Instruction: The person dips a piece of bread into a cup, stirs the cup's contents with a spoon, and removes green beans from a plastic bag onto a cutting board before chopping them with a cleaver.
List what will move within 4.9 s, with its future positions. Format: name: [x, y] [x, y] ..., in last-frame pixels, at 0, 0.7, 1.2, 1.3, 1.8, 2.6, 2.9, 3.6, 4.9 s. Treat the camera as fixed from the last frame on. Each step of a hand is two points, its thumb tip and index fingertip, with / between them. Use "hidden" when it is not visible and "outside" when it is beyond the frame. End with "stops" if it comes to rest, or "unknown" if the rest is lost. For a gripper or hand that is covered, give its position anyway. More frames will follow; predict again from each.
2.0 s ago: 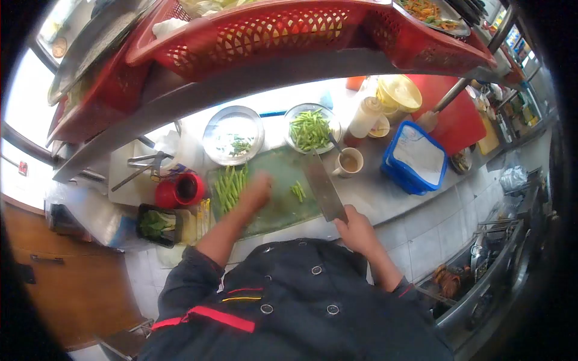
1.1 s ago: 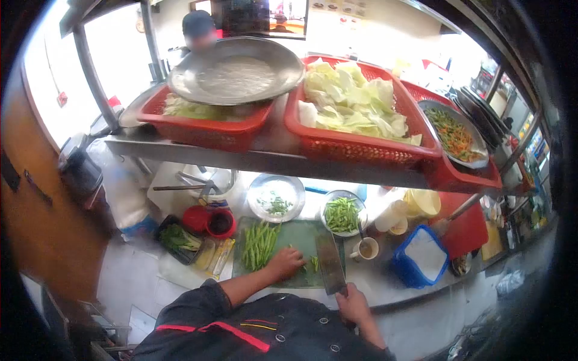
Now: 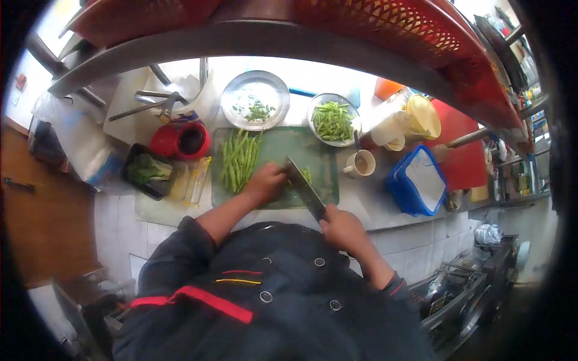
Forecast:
cleaver with wooden handle: [305, 190] [301, 177] [291, 165] [294, 168] [286, 158] [289, 161] [310, 166] [306, 190] [301, 164]
left hand: [281, 180]/[283, 176] [275, 174]/[279, 171] [277, 179]/[281, 175] [278, 179]/[281, 174] [277, 179]/[281, 174] [275, 173]/[276, 170] [286, 176]/[286, 173] [271, 172]/[266, 168] [271, 165]/[266, 162]
right hand: [323, 221]/[329, 212] [320, 206]/[326, 201] [312, 195]/[315, 190] [314, 195]/[317, 189] [304, 190]/[310, 185] [304, 200]/[310, 194] [321, 200]/[326, 192] [322, 219]/[327, 211] [315, 198]/[322, 191]

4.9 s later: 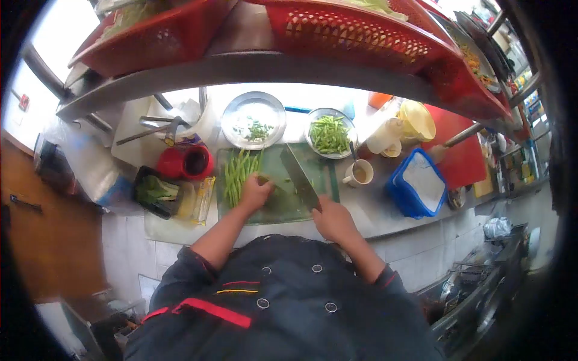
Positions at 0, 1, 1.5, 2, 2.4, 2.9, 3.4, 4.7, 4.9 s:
cleaver with wooden handle: [300, 178] [306, 175] [324, 188] [321, 185] [319, 189] [315, 188] [311, 191] [300, 196] [298, 195]
small bunch of green beans: [265, 179] [275, 169] [279, 170] [290, 165] [289, 177] [289, 191] stops
left hand: [272, 181]/[268, 179] [274, 173]/[275, 168] [275, 170]/[274, 170] [289, 164]/[287, 165] [277, 181]/[277, 177] [276, 187]/[275, 186] [275, 191]/[276, 187] [276, 186]/[280, 182] [275, 186]/[277, 183]
right hand: [315, 209]/[322, 202] [318, 206]/[325, 200] [334, 218]/[343, 214] [333, 217]/[341, 211] [331, 221]/[338, 214] [328, 221]/[336, 214] [325, 222]/[334, 216] [320, 223]/[325, 217] [319, 221]/[324, 216]

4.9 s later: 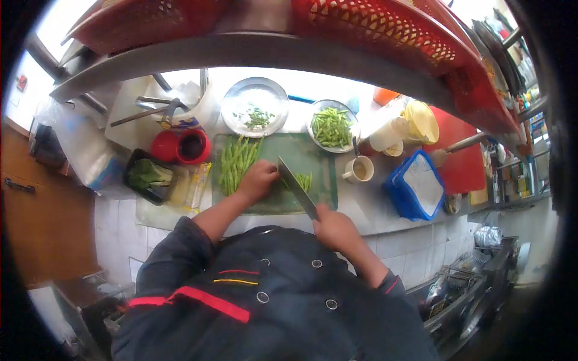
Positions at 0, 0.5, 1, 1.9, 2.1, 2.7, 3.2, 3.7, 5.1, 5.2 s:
cleaver with wooden handle: [297, 188] [291, 175] [284, 161] [280, 161] [288, 177] [287, 167] [280, 170] [329, 208] [308, 181] [301, 187]
left hand: [273, 177]/[276, 173] [275, 181]/[278, 175] [277, 182]/[280, 177] [273, 181]/[277, 177] [270, 182]/[275, 175] [271, 177]/[274, 173] [271, 177]/[274, 173] [287, 181]/[283, 168] [306, 115]/[304, 113] [297, 125]/[296, 125]
right hand: [317, 217]/[322, 212] [311, 202]/[314, 198] [300, 193]/[305, 188] [302, 192]/[304, 189] [307, 205]/[311, 200] [305, 196]/[310, 190] [296, 203]/[303, 197] [333, 232]/[340, 229] [343, 218]/[337, 204] [333, 217]/[326, 205]

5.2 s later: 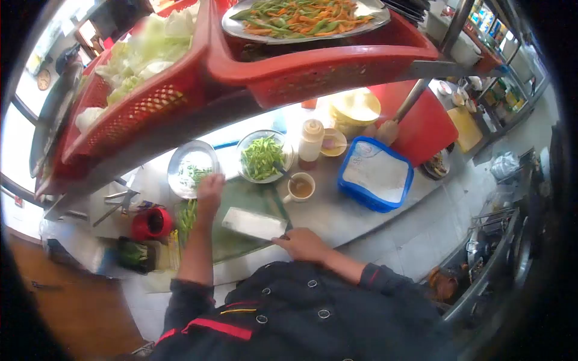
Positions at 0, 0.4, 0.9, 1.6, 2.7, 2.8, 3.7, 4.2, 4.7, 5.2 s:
cleaver with wooden handle: [256, 224] [244, 229] stops
white mug with a spoon: [301, 188] [301, 188] [301, 187] [301, 189] [258, 225] [259, 224] [255, 223] [239, 221] [237, 228] [236, 229]
left hand: [219, 175]/[222, 174] [244, 214]/[244, 213] [295, 194]/[286, 189] [295, 200]/[293, 206] [245, 237]/[245, 243] [246, 237]/[244, 242] [238, 234]/[238, 242] [217, 237]/[224, 244] [210, 243]/[215, 248] [216, 244]/[220, 248]
right hand: [286, 244]/[275, 235] [300, 224]/[301, 220] [337, 214]/[342, 214] stops

